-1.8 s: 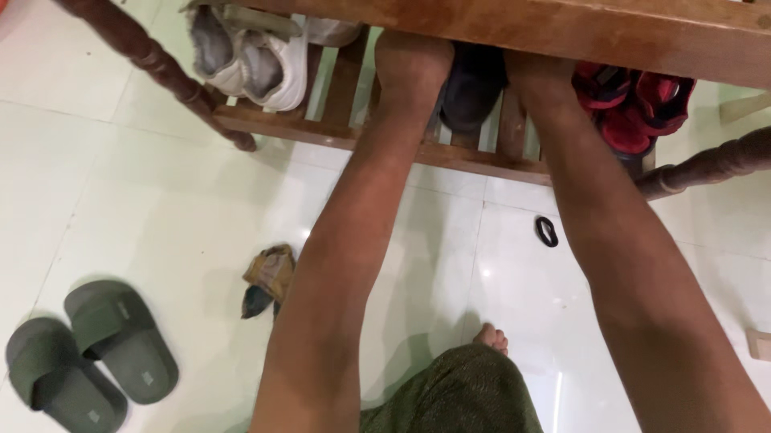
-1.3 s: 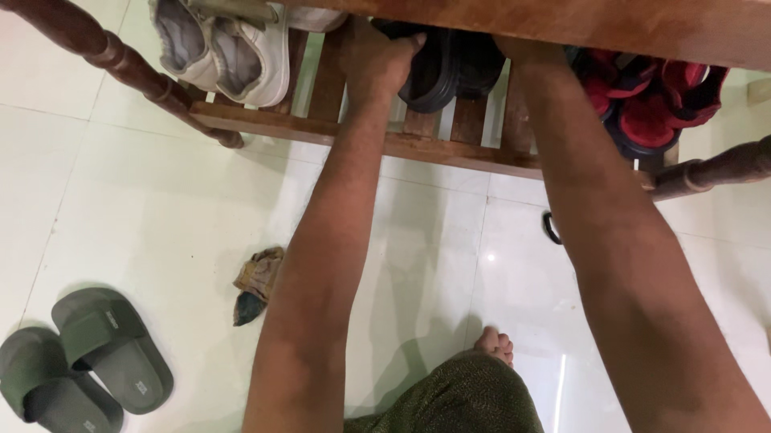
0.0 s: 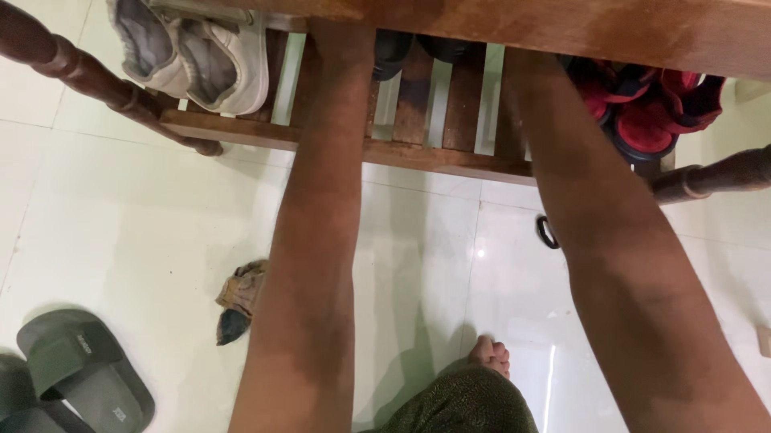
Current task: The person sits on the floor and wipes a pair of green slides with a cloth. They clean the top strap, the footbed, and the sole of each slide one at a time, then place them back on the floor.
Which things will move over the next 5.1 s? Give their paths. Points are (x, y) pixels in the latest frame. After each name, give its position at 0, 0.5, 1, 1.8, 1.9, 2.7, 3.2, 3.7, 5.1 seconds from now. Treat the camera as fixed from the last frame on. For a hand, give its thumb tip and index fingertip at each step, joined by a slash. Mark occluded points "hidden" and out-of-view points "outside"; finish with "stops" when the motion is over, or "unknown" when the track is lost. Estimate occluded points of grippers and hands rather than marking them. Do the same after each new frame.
black sandal: (448, 48) (380, 64) stops
green slide: (22, 403) (22, 403) (49, 432) (185, 330) (185, 324) (133, 362) stops
green slide: (87, 375) (87, 375) (87, 375) (246, 301) (258, 297) (223, 279) (206, 291) (212, 281) (238, 282)
brown patterned cloth: (241, 300) (241, 300) (270, 335) (301, 340) (315, 335) (261, 305) (229, 315) (213, 330) (244, 309)
right hand: (507, 10)/outside (370, 85)/(401, 47) (236, 340)/(233, 293) (253, 325)/(278, 302) (270, 314)/(292, 297) (245, 269)/(264, 229) (224, 339)/(241, 284) (236, 346)/(224, 311) (225, 364)/(257, 320)

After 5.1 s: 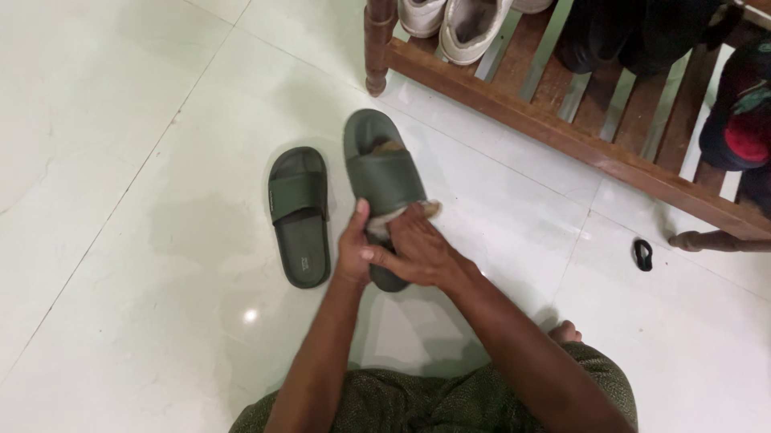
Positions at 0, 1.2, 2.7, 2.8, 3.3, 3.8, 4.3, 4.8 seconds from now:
green slide: (385, 192) (381, 190) (348, 184) (338, 176) (405, 206) (401, 200) (392, 191) (405, 204)
brown patterned cloth: (395, 214) (395, 207) (373, 220) (355, 223) (405, 143) (403, 142) (388, 136) (404, 145)
left hand: (355, 200)/(391, 189) (345, 188)/(380, 179) (330, 188)/(364, 178) (320, 191)/(352, 178) (377, 208)/(400, 196) (364, 201)/(393, 191) (361, 195)/(397, 190) (378, 217)/(399, 205)
right hand: (365, 254)/(387, 232) (357, 280)/(377, 217) (357, 299)/(363, 222) (351, 314)/(353, 232) (378, 214)/(390, 185) (371, 258)/(383, 215) (366, 278)/(384, 217) (376, 249)/(400, 229)

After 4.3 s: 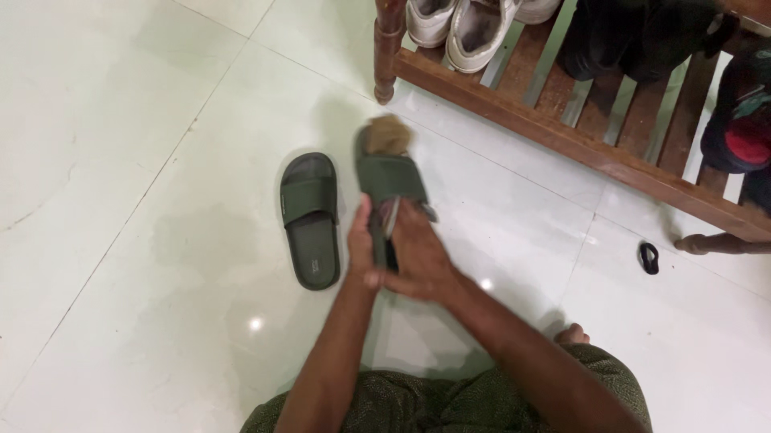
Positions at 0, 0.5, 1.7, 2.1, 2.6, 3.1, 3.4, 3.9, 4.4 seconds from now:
green slide: (392, 192) (405, 205) (397, 209) (373, 213) (358, 231) (325, 190) (284, 192) (325, 200) (277, 202)
brown patterned cloth: (388, 138) (404, 148) (402, 149) (391, 211) (347, 236) (309, 167) (380, 219) (390, 221) (394, 215)
left hand: (361, 196)/(397, 191) (378, 218)/(398, 207) (366, 211)/(393, 204) (348, 187)/(381, 191) (331, 192)/(376, 195) (271, 192)/(312, 153) (238, 197)/(276, 164) (294, 204)/(328, 179) (243, 210)/(267, 176)
right hand: (367, 277)/(384, 218) (377, 250)/(400, 230) (366, 247)/(393, 242) (395, 231)/(392, 237) (428, 215)/(412, 186) (403, 222)/(394, 212) (414, 238)/(405, 209) (378, 226)/(385, 214) (405, 227)/(402, 227)

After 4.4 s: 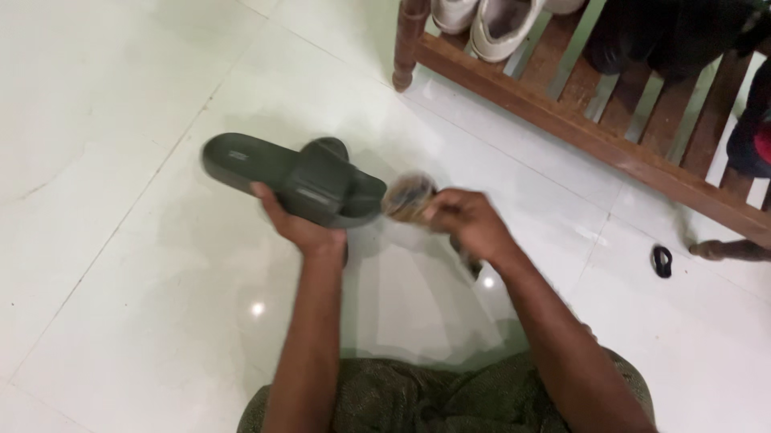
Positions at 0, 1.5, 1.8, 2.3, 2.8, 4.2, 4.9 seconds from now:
green slide: (295, 180) (352, 183) (361, 181) (337, 178) (330, 168) (401, 143) (424, 159)
brown patterned cloth: (413, 201) (384, 176) (411, 150) (444, 157) (432, 155) (492, 124) (442, 155)
left hand: (261, 187)/(286, 154) (310, 177)/(350, 151) (300, 176)/(343, 147) (324, 186)/(328, 158) (348, 193)/(297, 148) (409, 203)/(388, 160) (409, 193)/(399, 166)
right hand: (425, 214)/(421, 213) (397, 195)/(389, 170) (428, 171)/(418, 142) (448, 146)/(448, 130) (442, 158)/(435, 145) (518, 134)/(506, 109) (423, 169)/(414, 156)

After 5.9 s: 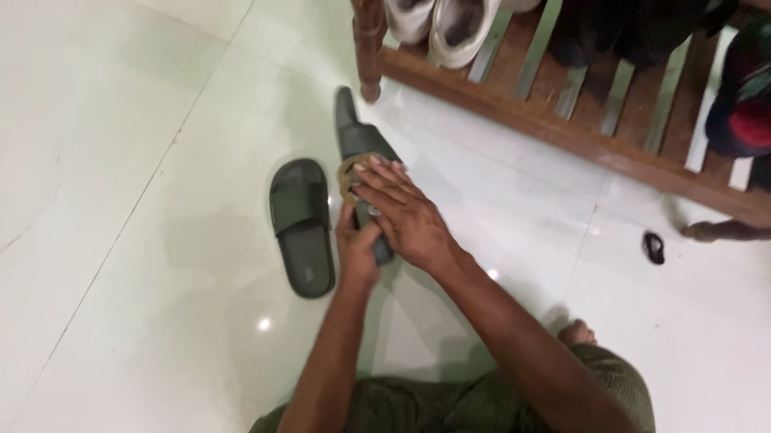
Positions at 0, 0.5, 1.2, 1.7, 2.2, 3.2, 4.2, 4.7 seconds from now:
green slide: (361, 156) (406, 189) (379, 197) (319, 180) (325, 163) (353, 209) (384, 208) (347, 178)
brown patterned cloth: (357, 180) (426, 156) (418, 134) (353, 184) (334, 204) (393, 237) (394, 223) (383, 235)
left hand: (385, 221)/(370, 179) (397, 244)/(393, 188) (356, 233)/(373, 202) (315, 194)/(332, 182) (307, 200)/(333, 179) (357, 241)/(346, 208) (373, 242)/(382, 215) (347, 212)/(360, 196)
right hand: (386, 208)/(368, 181) (441, 157)/(427, 126) (432, 157)/(428, 127) (375, 204)/(371, 182) (356, 229)/(352, 205) (390, 224)/(383, 221) (403, 234)/(396, 208) (393, 232)/(374, 207)

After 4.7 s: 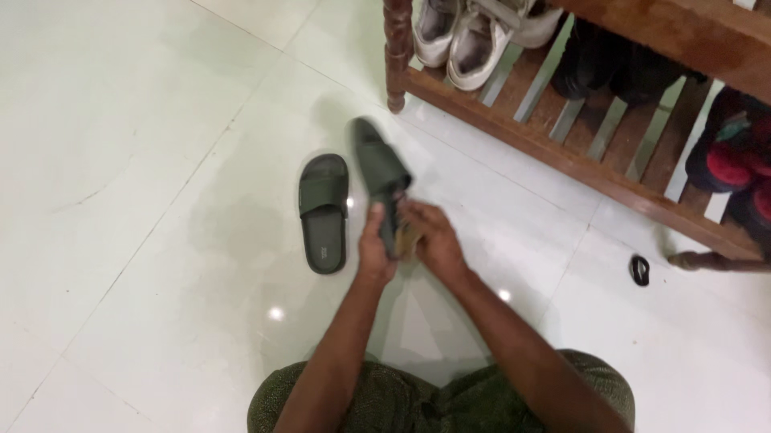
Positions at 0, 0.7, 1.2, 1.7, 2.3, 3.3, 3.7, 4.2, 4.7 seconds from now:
green slide: (381, 178) (376, 186) (433, 199) (445, 235) (436, 235) (355, 202) (376, 191) (394, 197) (397, 198)
brown patterned cloth: (407, 231) (405, 265) (407, 233) (500, 168) (486, 174) (421, 220) (458, 200) (494, 171) (425, 218)
left hand: (378, 207)/(390, 196) (354, 201)/(376, 194) (410, 225)/(412, 206) (411, 254)/(453, 239) (407, 212)/(420, 201) (319, 198)/(344, 182) (336, 205)/(341, 179) (411, 221)/(351, 186) (410, 226)/(363, 186)
right hand: (416, 230)/(402, 205) (406, 256)/(398, 233) (429, 225)/(416, 201) (493, 170)/(483, 157) (480, 177)/(478, 157) (415, 229)/(409, 202) (440, 218)/(443, 190) (474, 185)/(470, 187) (420, 232)/(432, 187)

